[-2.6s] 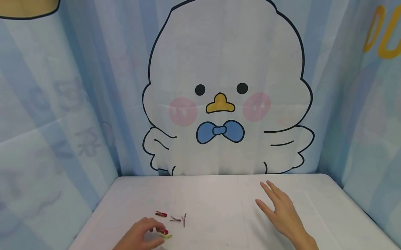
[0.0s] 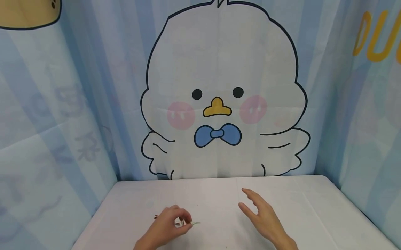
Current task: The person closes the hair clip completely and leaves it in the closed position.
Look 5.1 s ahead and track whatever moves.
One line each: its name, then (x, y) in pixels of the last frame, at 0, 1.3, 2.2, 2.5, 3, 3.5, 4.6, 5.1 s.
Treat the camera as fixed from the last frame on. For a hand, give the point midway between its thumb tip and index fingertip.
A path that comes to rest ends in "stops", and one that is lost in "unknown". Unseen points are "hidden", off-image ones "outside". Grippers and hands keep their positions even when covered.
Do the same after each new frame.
green hair clip: (195, 223) (206, 211) (211, 210) (212, 212) (214, 212) (215, 213) (214, 215) (215, 218)
left hand: (194, 222) (203, 209) (208, 210) (210, 210) (213, 207) (211, 209) stops
right hand: (240, 194) (225, 200) (217, 206) (216, 209) (219, 210) (219, 210) (217, 211) (215, 215)

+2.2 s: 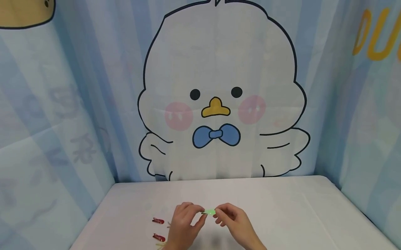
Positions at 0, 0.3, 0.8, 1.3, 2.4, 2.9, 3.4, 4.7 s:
green hair clip: (210, 212) (211, 215) (213, 214) (213, 216) (212, 217) (213, 220) (214, 217) (233, 199)
left hand: (206, 212) (209, 213) (211, 209) (210, 212) (210, 215) (209, 214) (204, 212) (162, 224)
right hand: (215, 208) (215, 212) (218, 212) (217, 212) (216, 214) (214, 218) (216, 216) (235, 199)

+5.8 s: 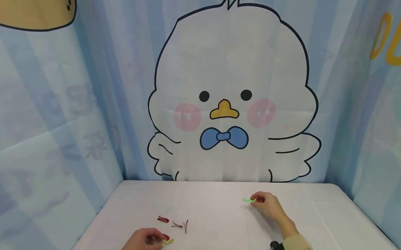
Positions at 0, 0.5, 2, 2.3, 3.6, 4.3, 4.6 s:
yellow hair clip: (168, 242) hidden (168, 242) (168, 240) (203, 216) (216, 211) (216, 212)
right hand: (251, 200) (254, 205) (255, 187) (252, 186) (230, 203) (221, 205) (221, 208)

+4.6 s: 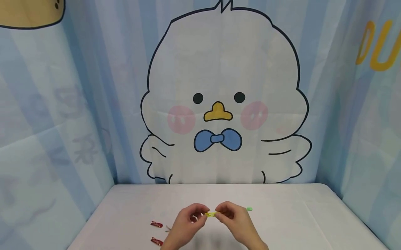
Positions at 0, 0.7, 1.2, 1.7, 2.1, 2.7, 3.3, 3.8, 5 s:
yellow hair clip: (211, 215) (212, 213) (212, 214) (212, 214) (213, 214) (213, 212) (222, 208) (230, 206) (246, 209)
left hand: (209, 212) (210, 211) (209, 212) (209, 212) (208, 210) (207, 209) (191, 207) (176, 210) (153, 233)
right hand: (216, 211) (217, 211) (217, 212) (216, 211) (214, 214) (217, 212) (225, 208) (233, 207) (250, 208)

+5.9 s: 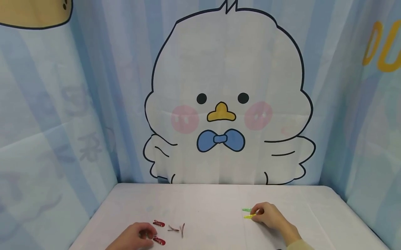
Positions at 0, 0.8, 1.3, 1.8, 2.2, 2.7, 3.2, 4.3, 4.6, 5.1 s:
red hair clip: (159, 241) (160, 241) (171, 227) (189, 217) (200, 217) (214, 216) (216, 216) stops
left hand: (157, 237) (158, 239) (169, 225) (186, 212) (197, 212) (209, 211) (211, 211) stops
right hand: (253, 215) (255, 208) (257, 200) (248, 198) (238, 202) (226, 207) (221, 211) (220, 214) (219, 215) (218, 218)

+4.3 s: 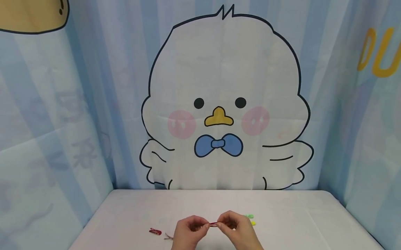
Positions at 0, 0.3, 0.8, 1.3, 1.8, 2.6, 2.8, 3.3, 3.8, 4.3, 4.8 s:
red hair clip: (213, 224) (212, 224) (214, 225) (215, 223) (226, 219) (239, 216) (242, 218) (247, 222) (250, 227) (251, 231) (251, 231)
left hand: (210, 222) (209, 222) (209, 221) (206, 218) (196, 218) (171, 214) (166, 214) (157, 218) (156, 222) (155, 227) (155, 229)
right hand: (218, 221) (217, 221) (216, 224) (219, 222) (229, 218) (242, 216) (245, 218) (251, 221) (254, 225) stops

